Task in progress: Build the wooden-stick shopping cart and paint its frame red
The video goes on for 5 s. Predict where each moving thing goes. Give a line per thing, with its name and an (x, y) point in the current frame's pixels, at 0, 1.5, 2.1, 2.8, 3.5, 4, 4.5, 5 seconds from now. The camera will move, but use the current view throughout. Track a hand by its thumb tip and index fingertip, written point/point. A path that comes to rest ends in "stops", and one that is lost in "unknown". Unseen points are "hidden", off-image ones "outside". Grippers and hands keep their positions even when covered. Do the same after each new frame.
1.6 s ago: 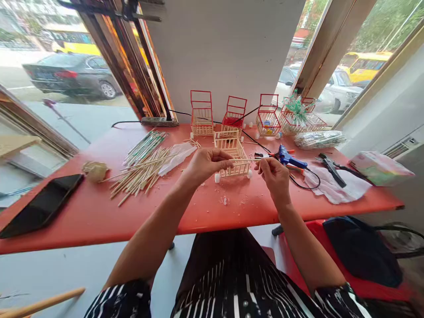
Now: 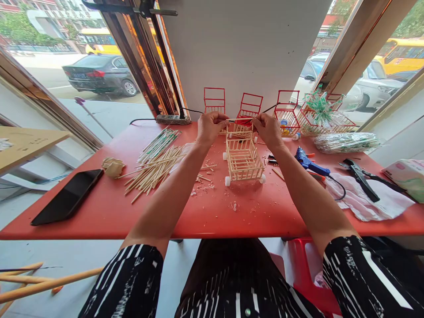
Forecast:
thin wooden stick with short crosspiece: (233, 119) (234, 119) (234, 120) (233, 120) (234, 119) (233, 120) (233, 117) (236, 134)
left hand: (229, 123)/(228, 120) (229, 129)/(227, 121) (229, 130)/(226, 121) (229, 130)/(227, 123) (228, 130)/(227, 123) (229, 130)/(226, 124) (229, 121)/(226, 118) (235, 137)/(231, 138)
right hand: (252, 119)/(254, 125) (252, 119)/(254, 126) (252, 122)/(254, 127) (252, 122)/(254, 127) (253, 122)/(254, 126) (252, 122)/(254, 126) (254, 116)/(256, 124) (265, 133)/(258, 143)

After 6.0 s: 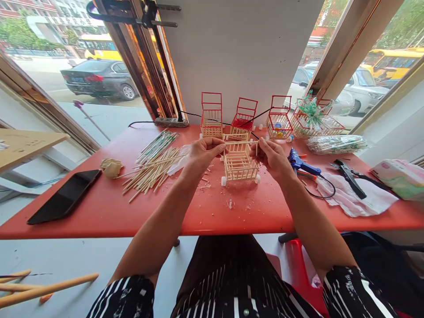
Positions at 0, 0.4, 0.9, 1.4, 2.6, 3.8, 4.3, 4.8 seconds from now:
left hand: (230, 145)/(226, 147) (232, 147)/(228, 147) (233, 147)/(229, 148) (234, 145)/(230, 148) (235, 143)/(228, 152) (231, 136)/(231, 148) (235, 139)/(233, 150) (235, 143)/(229, 151)

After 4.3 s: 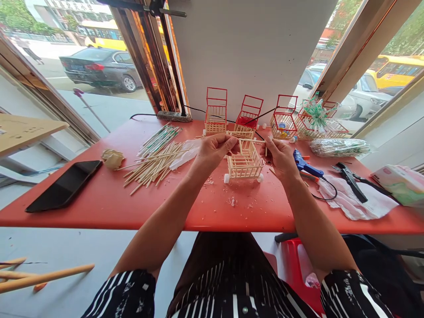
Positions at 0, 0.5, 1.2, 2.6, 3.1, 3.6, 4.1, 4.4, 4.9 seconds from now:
right hand: (266, 132)/(262, 149) (269, 134)/(258, 150) (265, 137)/(260, 149) (265, 136)/(261, 152) (265, 136)/(258, 152) (261, 138)/(258, 154) stops

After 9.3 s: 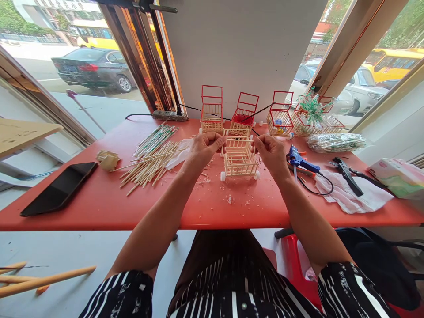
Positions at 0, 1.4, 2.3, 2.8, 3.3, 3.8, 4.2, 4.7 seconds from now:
left hand: (229, 138)/(226, 146) (231, 135)/(225, 147) (230, 133)/(224, 145) (230, 135)/(225, 146) (233, 134)/(226, 146) (231, 135)/(227, 145) (229, 128)/(230, 146) (235, 138)/(230, 147)
right hand: (253, 137)/(254, 147) (252, 136)/(253, 147) (255, 135)/(253, 151) (255, 137)/(254, 147) (258, 135)/(256, 144) (261, 131)/(253, 145) (260, 133)/(256, 145) (256, 133)/(255, 147)

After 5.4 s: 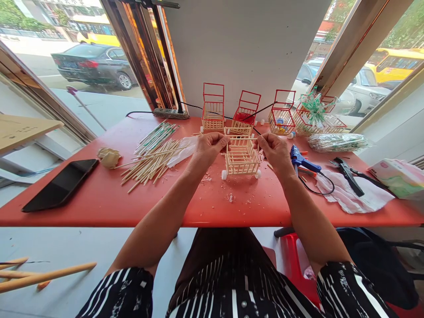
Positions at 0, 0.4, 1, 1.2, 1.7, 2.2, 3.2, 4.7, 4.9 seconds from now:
blue hot glue gun: (300, 161) (300, 161) (300, 161) (300, 161) (299, 157) (321, 145) (302, 161) stops
left hand: (235, 135)/(230, 144) (238, 137)/(231, 144) (234, 135)/(227, 142) (234, 135)/(228, 142) (234, 135)/(226, 142) (233, 134)/(226, 140) (236, 137)/(229, 142) (240, 142)/(234, 144) (241, 142)/(234, 144)
right hand: (256, 134)/(256, 144) (257, 134)/(257, 144) (295, 140)/(295, 135) (304, 155)/(304, 151) (305, 165)/(307, 158) (317, 153)/(321, 146) (309, 167)/(306, 156) (256, 142)/(254, 151) (257, 142)/(255, 151)

